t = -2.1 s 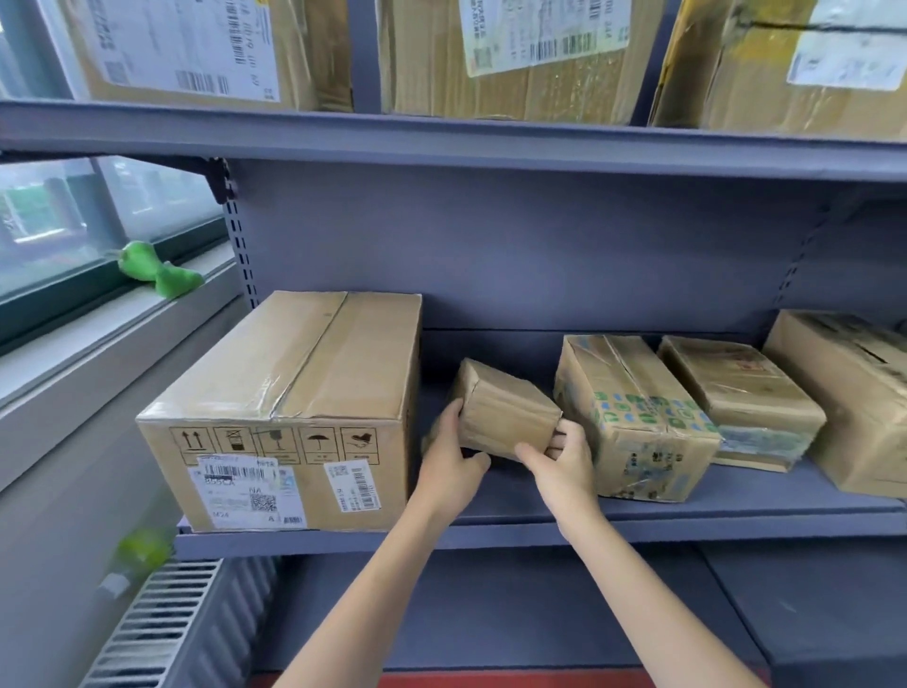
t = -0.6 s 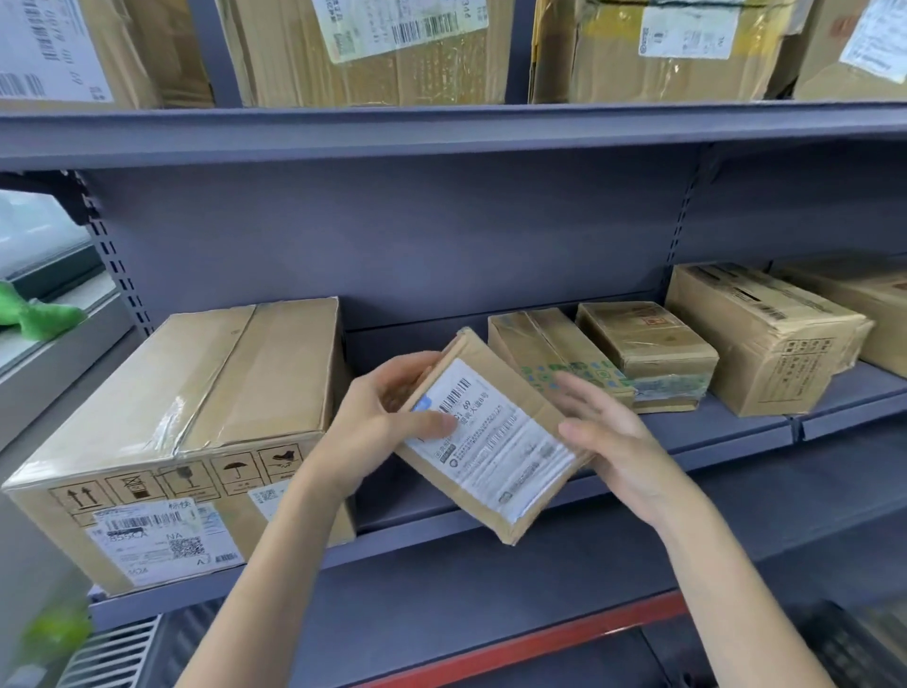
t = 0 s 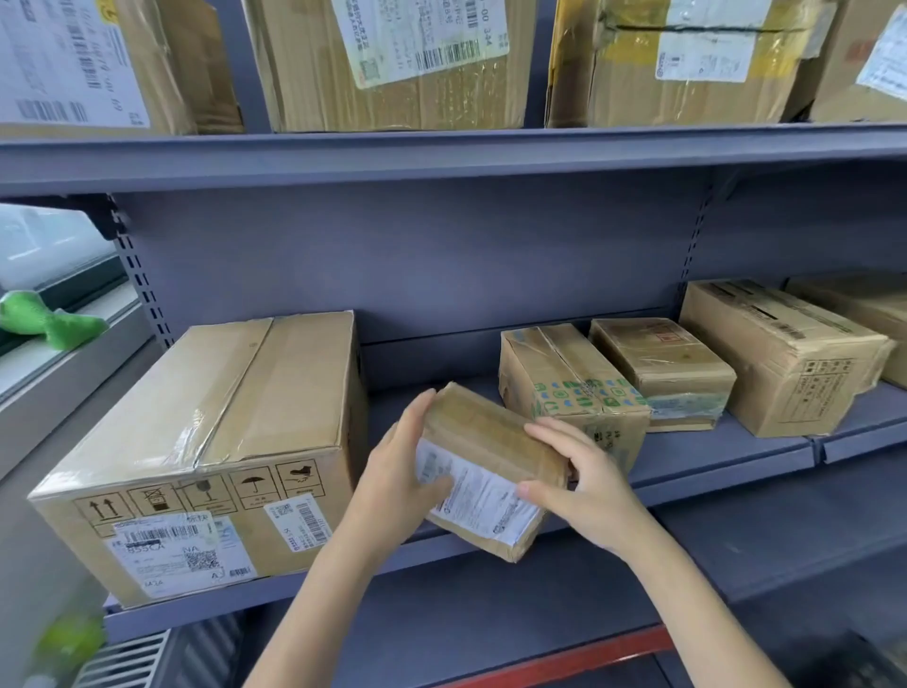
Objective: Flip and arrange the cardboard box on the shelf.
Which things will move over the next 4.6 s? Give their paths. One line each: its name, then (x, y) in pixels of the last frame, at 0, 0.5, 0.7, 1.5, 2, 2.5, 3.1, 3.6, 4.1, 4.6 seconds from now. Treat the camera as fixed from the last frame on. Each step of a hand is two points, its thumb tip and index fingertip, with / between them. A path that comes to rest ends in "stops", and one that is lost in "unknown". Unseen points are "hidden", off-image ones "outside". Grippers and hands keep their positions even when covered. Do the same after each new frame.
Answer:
small cardboard box with white label: (485, 471) (457, 462) (457, 444) (468, 421) (458, 425) stops
long cardboard box with green patterned tape: (572, 390) (572, 390) (572, 390) (572, 390) (572, 390) (626, 379) (664, 412) (624, 422) (588, 425) (651, 394)
left hand: (448, 474)/(444, 391) (440, 516)/(430, 459) (441, 458)/(426, 407) (444, 426)/(438, 375) (547, 455)/(523, 410) (627, 431)/(569, 377) (643, 405)/(600, 341) (685, 353)/(581, 324) (645, 376)/(554, 332) (588, 421)/(539, 368)
right hand: (514, 485)/(518, 420) (496, 457)/(468, 407) (499, 439)/(466, 387) (502, 414)/(481, 368) (626, 452)/(658, 407) (632, 436)/(653, 358) (682, 405)/(700, 312) (636, 469)/(653, 385) (621, 512)/(602, 503) (706, 439)/(745, 387)

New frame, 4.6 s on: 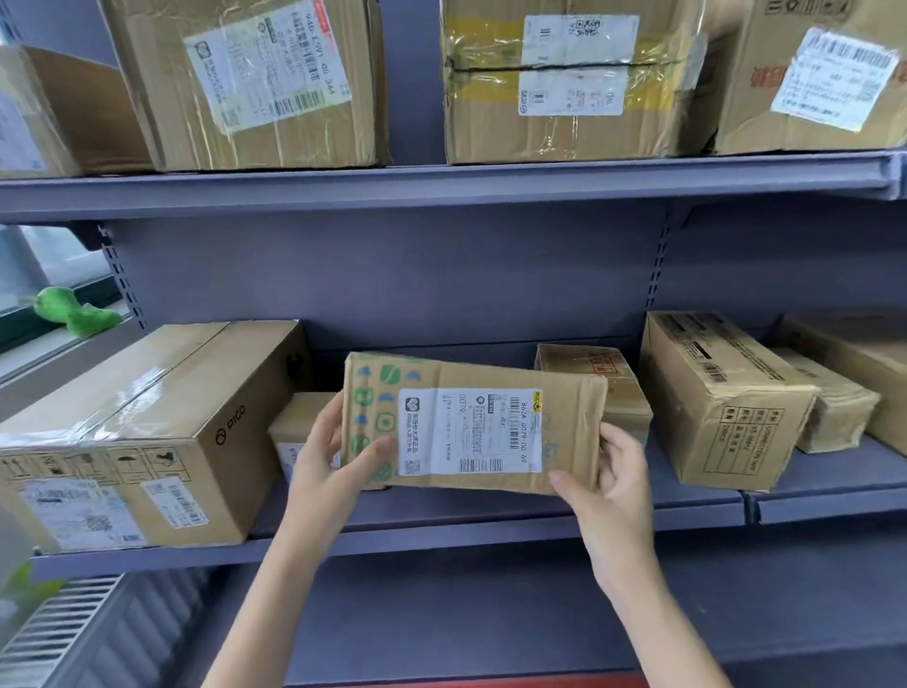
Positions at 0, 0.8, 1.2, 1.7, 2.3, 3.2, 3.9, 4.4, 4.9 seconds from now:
long cardboard box with green patterned tape: (475, 423) (544, 479) (536, 478) (526, 481) (510, 452) (487, 451) (470, 418) stops
left hand: (392, 442)/(367, 387) (460, 481)/(457, 442) (460, 478)/(440, 439) (449, 468)/(423, 416) (547, 500)/(507, 412) (459, 493)/(440, 438) (381, 447)/(368, 389) (375, 444)/(363, 401) (594, 450)/(572, 395)
right hand: (548, 476)/(587, 426) (611, 524)/(649, 504) (598, 538)/(625, 521) (590, 522)/(618, 511) (564, 504)/(600, 462) (506, 493)/(517, 440) (509, 448)/(530, 398) (575, 454)/(594, 420) (621, 449)/(647, 419)

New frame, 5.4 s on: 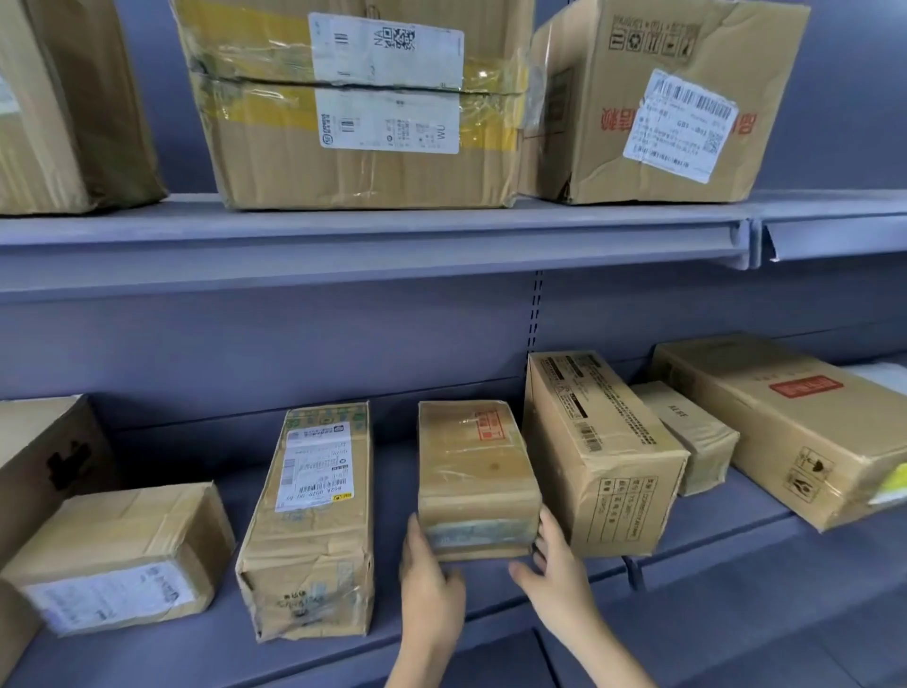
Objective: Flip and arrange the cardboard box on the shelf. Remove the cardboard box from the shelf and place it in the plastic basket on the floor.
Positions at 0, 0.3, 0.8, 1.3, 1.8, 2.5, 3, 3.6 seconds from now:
cardboard box with red stamp and handwriting: (478, 477) (494, 501) (565, 576) (544, 569) (537, 558) (653, 683) outside outside
left hand: (447, 569)/(412, 510) (461, 607)/(425, 534) (504, 581)/(479, 503) (526, 621)/(474, 574) (509, 635)/(469, 621) outside/(493, 588) outside outside
right hand: (508, 567)/(535, 500) (528, 588)/(550, 518) (596, 548)/(609, 494) (582, 550)/(607, 456) (587, 541)/(594, 463) outside/(682, 594) outside outside

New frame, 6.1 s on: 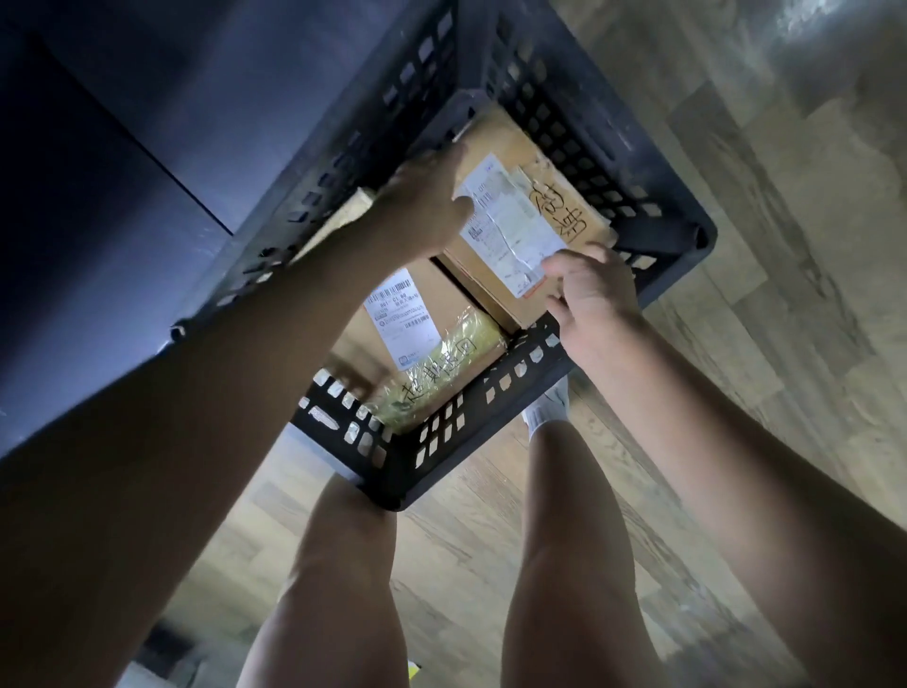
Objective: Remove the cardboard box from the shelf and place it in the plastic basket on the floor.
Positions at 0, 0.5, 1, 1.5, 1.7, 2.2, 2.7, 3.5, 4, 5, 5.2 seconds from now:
cardboard box with red stamp and handwriting: (522, 220) (499, 233) stops

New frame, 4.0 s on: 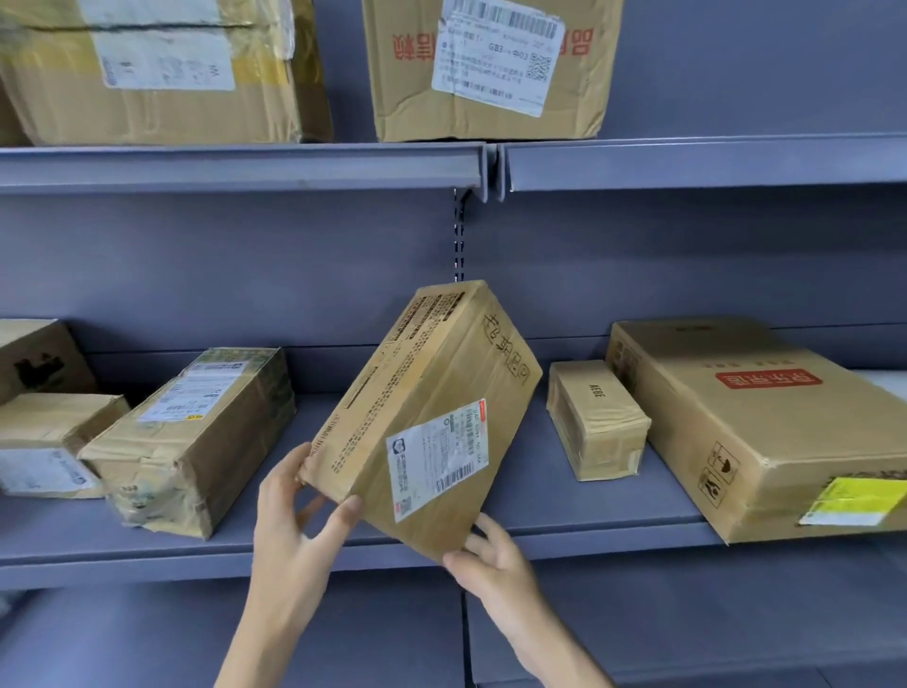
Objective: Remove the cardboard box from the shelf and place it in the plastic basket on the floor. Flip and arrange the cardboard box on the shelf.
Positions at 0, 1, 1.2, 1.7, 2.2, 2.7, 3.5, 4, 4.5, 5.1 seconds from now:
tall cardboard box with black print and handwriting: (425, 418) (460, 530) (478, 588) outside outside outside outside outside outside outside
left hand: (360, 496)/(324, 439) (427, 593)/(395, 528) (446, 611)/(412, 549) outside outside outside outside outside outside outside/(518, 617)
right hand: (437, 560)/(446, 514) (516, 591)/(529, 541) (527, 615)/(526, 573) outside outside outside outside outside outside outside/(650, 625)

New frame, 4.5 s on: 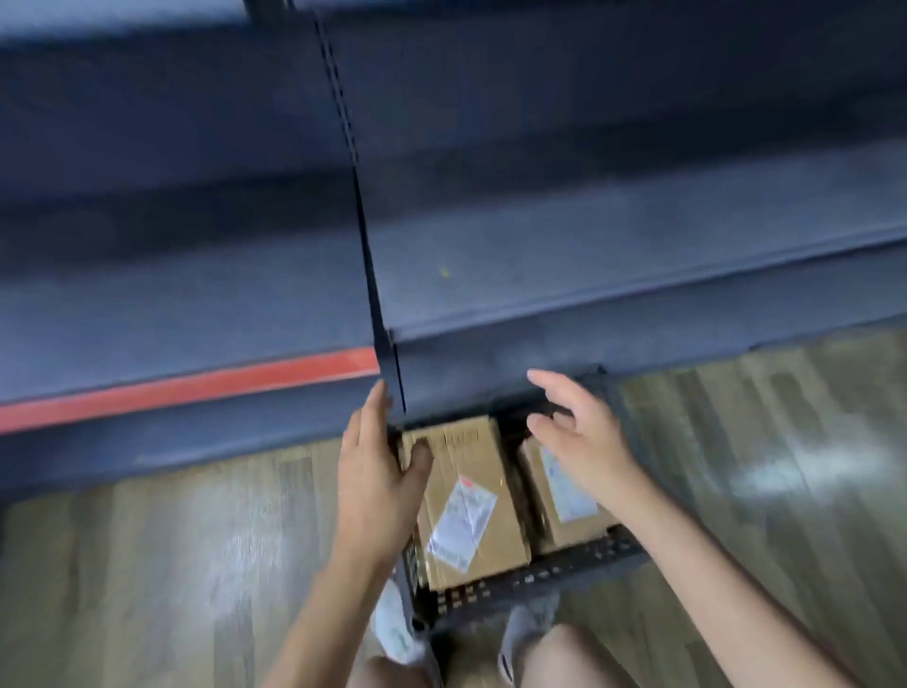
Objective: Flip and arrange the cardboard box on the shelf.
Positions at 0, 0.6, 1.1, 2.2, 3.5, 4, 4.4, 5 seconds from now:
left hand: (419, 442)/(384, 380) (405, 243)/outside unknown
right hand: (526, 415)/(519, 369) (847, 153)/outside unknown

